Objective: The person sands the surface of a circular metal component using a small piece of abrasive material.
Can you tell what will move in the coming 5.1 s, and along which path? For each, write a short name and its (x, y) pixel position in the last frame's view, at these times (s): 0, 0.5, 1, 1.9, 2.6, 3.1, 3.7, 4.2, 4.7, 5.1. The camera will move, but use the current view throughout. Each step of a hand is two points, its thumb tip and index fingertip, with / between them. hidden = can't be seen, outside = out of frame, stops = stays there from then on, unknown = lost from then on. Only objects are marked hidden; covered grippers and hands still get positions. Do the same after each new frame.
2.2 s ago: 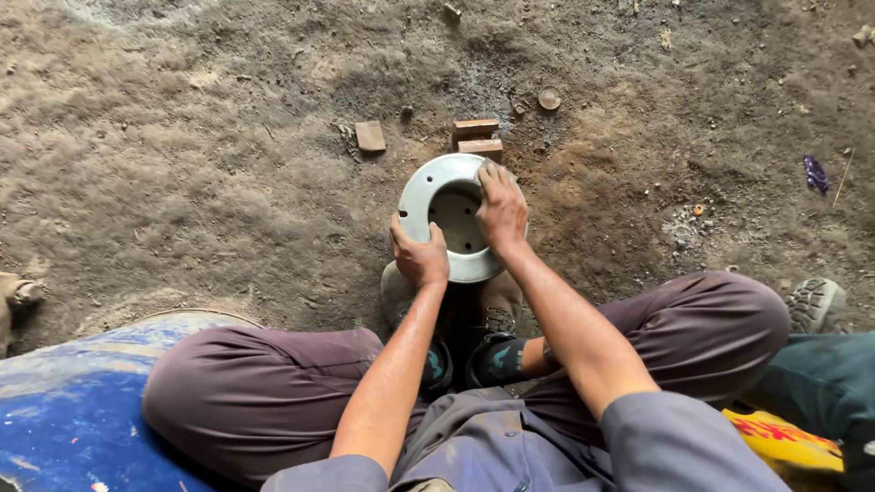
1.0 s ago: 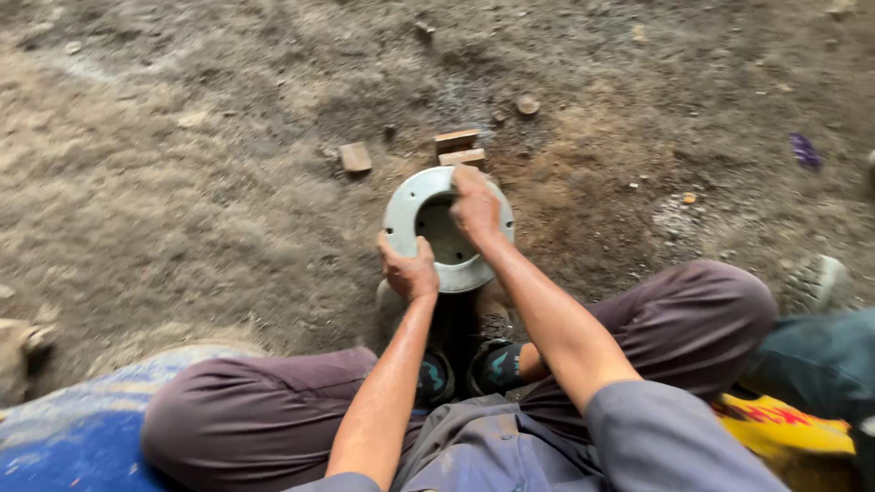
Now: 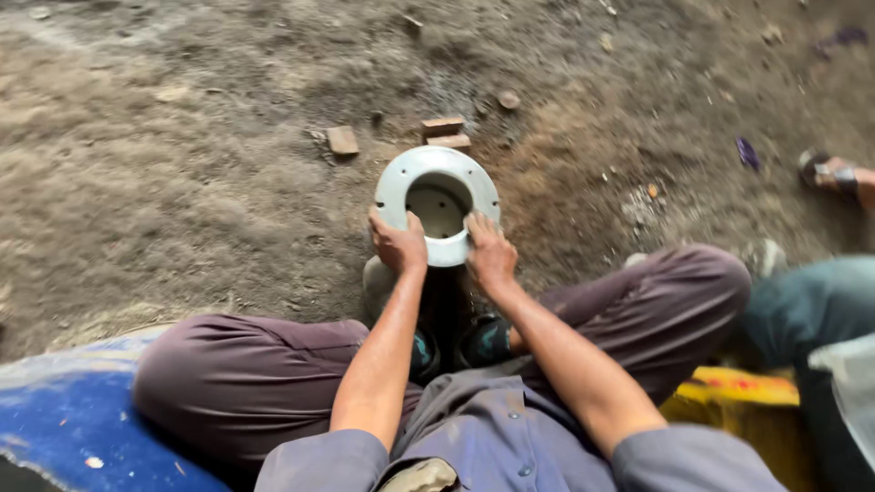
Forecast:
small grey piece of sandpaper: (474, 223) (444, 260) (439, 270) (427, 269) (390, 255) (367, 224) (374, 205) (421, 170) (463, 175) (455, 176)
left hand: (410, 209)/(372, 204) (416, 234)/(381, 204) (400, 222)/(378, 203) (380, 222)/(381, 213) (347, 206)/(381, 222) (348, 218)/(376, 227) (401, 222)/(369, 212) (410, 220)/(379, 210) (418, 220)/(385, 208) (415, 226)/(379, 218)
right hand: (477, 246)/(470, 216) (456, 278)/(443, 254) (458, 289)/(440, 265) (447, 286)/(421, 264) (409, 271)/(387, 253) (375, 248)/(365, 221) (383, 225)/(369, 206) (423, 194)/(413, 165) (465, 189)/(457, 174) (451, 188)/(446, 181)

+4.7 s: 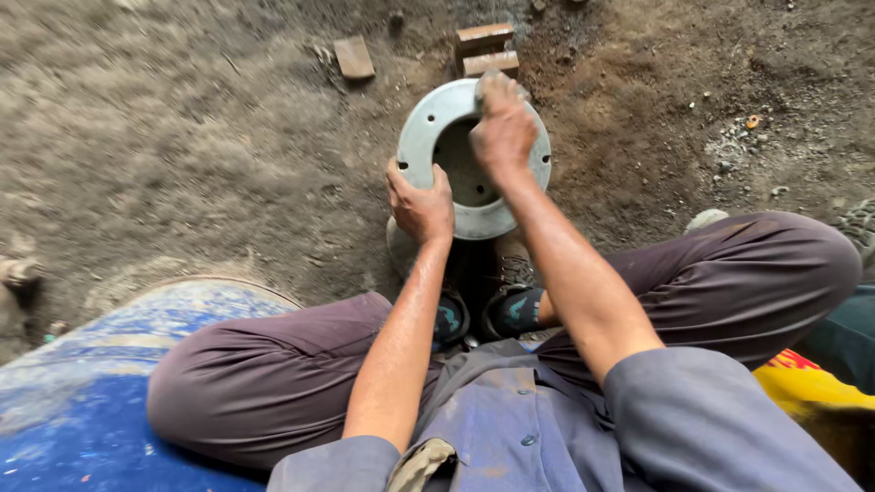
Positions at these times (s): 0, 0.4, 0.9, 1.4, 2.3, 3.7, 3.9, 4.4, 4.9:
small grey piece of sandpaper: (489, 87) (477, 93) (487, 97) (489, 76) (519, 96) (517, 93) (503, 87) (499, 88) (494, 80)
left hand: (437, 164)/(396, 156) (435, 170)/(392, 167) (434, 172)/(397, 170) (443, 169)/(406, 167) (440, 163)/(403, 162) (444, 167)/(407, 166) stops
right hand: (494, 108)/(481, 87) (475, 111)/(468, 102) (481, 106)/(484, 103) (486, 92)/(497, 67) (507, 97)/(524, 91) (502, 97)/(536, 75) (491, 86)/(525, 67) (490, 90)/(529, 68) (483, 84)/(513, 63)

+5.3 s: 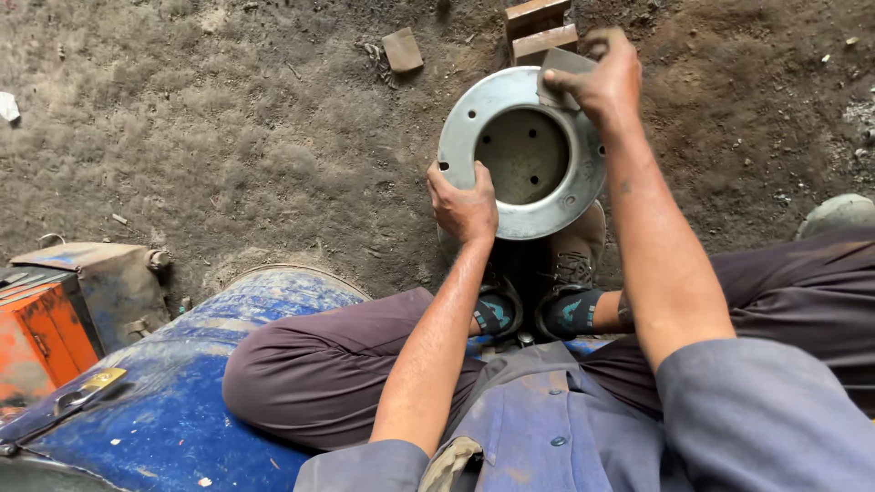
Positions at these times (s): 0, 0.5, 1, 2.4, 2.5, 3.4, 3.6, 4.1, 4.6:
small grey piece of sandpaper: (563, 74) (534, 57) (476, 68) (606, 112) (603, 97) (622, 111) (599, 159) (602, 147) (584, 170)
left hand: (477, 162)/(437, 161) (476, 162)/(437, 163) (480, 162)/(439, 162) (485, 147)/(447, 152) (484, 147)/(447, 153) (501, 139)/(460, 147) (500, 137)/(458, 144) (477, 131)/(469, 126) (475, 138)/(469, 140)
right hand: (546, 75)/(589, 44) (522, 68)/(566, 21) (465, 79)/(500, 16) (600, 108)/(613, 87) (599, 98)/(608, 81) (617, 124)/(622, 96) (597, 177)/(588, 146) (592, 171)/(587, 141) (582, 185)/(572, 166)

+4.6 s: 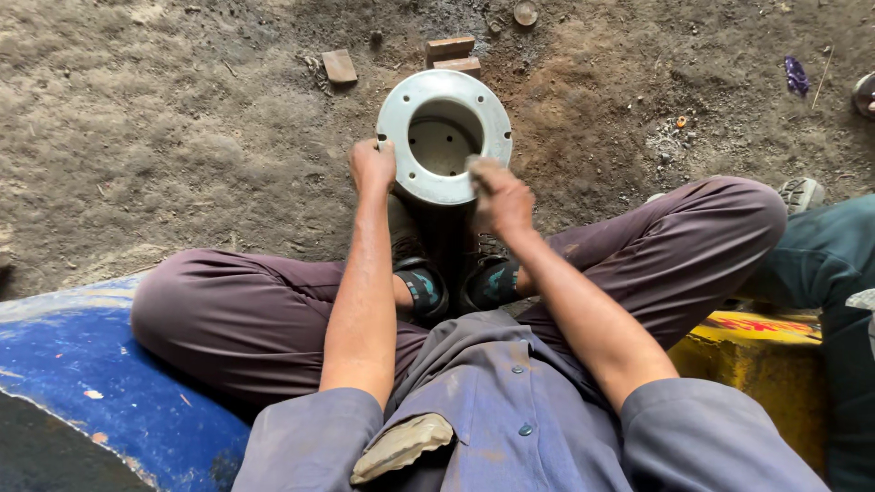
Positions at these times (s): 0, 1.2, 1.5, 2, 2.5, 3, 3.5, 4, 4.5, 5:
small grey piece of sandpaper: (479, 169) (400, 180) (397, 178) (385, 162) (377, 148) (382, 150) (382, 151) (389, 159) (381, 147) (384, 146)
left hand: (390, 140)/(384, 145) (371, 138)/(371, 138) (353, 104)/(362, 136) (335, 97)/(352, 129) (333, 100)/(366, 131) (337, 100)/(370, 127) (348, 100)/(369, 134) (352, 100)/(375, 140) (340, 102)/(370, 138) (342, 102)/(372, 139)
right hand: (476, 182)/(470, 165) (418, 201)/(390, 180) (410, 197)/(384, 179) (393, 180)/(370, 164) (372, 173)/(363, 153) (378, 175)/(365, 157) (376, 180)/(368, 164) (398, 183)/(374, 164) (375, 177)/(379, 169) (380, 175)/(377, 164)

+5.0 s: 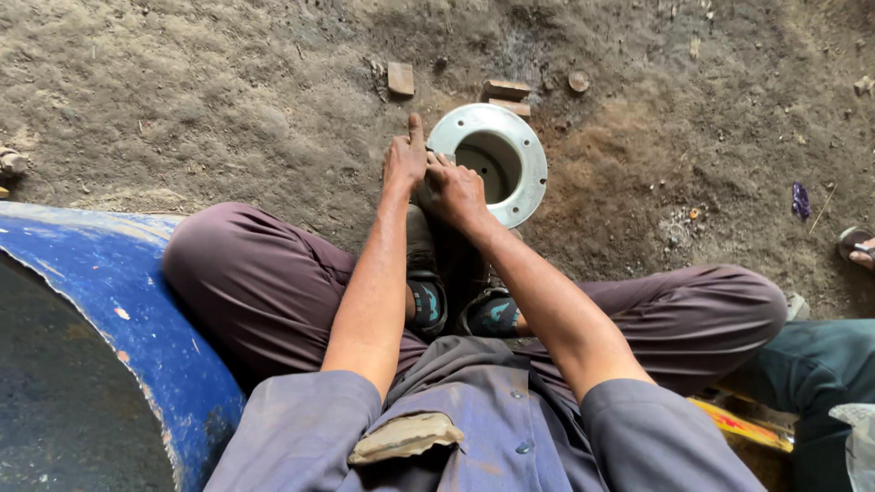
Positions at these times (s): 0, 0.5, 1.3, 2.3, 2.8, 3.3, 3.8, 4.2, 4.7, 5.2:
small grey piece of sandpaper: (439, 161) (438, 168) (454, 201) (488, 224) (466, 223) (478, 225) (500, 219) (525, 190) (518, 179) (518, 159)
left hand: (414, 111)/(421, 152) (406, 112)/(423, 143) (432, 134)/(423, 156) (440, 171)/(425, 151) (437, 169)/(422, 150) (436, 172)/(420, 152) (441, 173)/(423, 150) (447, 186)/(403, 137) (438, 176)/(406, 136) (443, 172)/(412, 132)
right hand: (427, 186)/(426, 176) (430, 193)/(423, 173) (460, 222)/(441, 202) (490, 248)/(477, 219) (464, 242)/(454, 216) (481, 244)/(477, 221) (492, 240)/(494, 212) (521, 200)/(521, 179) (515, 190)/(511, 167) (513, 179)/(514, 151)

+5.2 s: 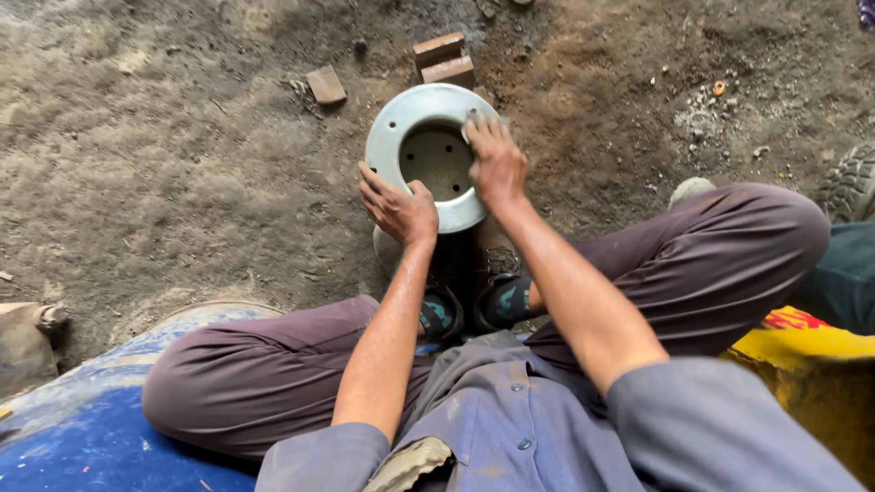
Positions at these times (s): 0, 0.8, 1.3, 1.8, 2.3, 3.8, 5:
small grey piece of sandpaper: (483, 126) (450, 84) (464, 90) (368, 125) (396, 114) (468, 93) (481, 96)
right hand: (488, 150)/(474, 120) (447, 103)/(433, 83) (464, 111)/(444, 89) (377, 144)/(356, 132) (405, 137)/(385, 113) (469, 115)/(448, 91) (479, 108)/(458, 95)

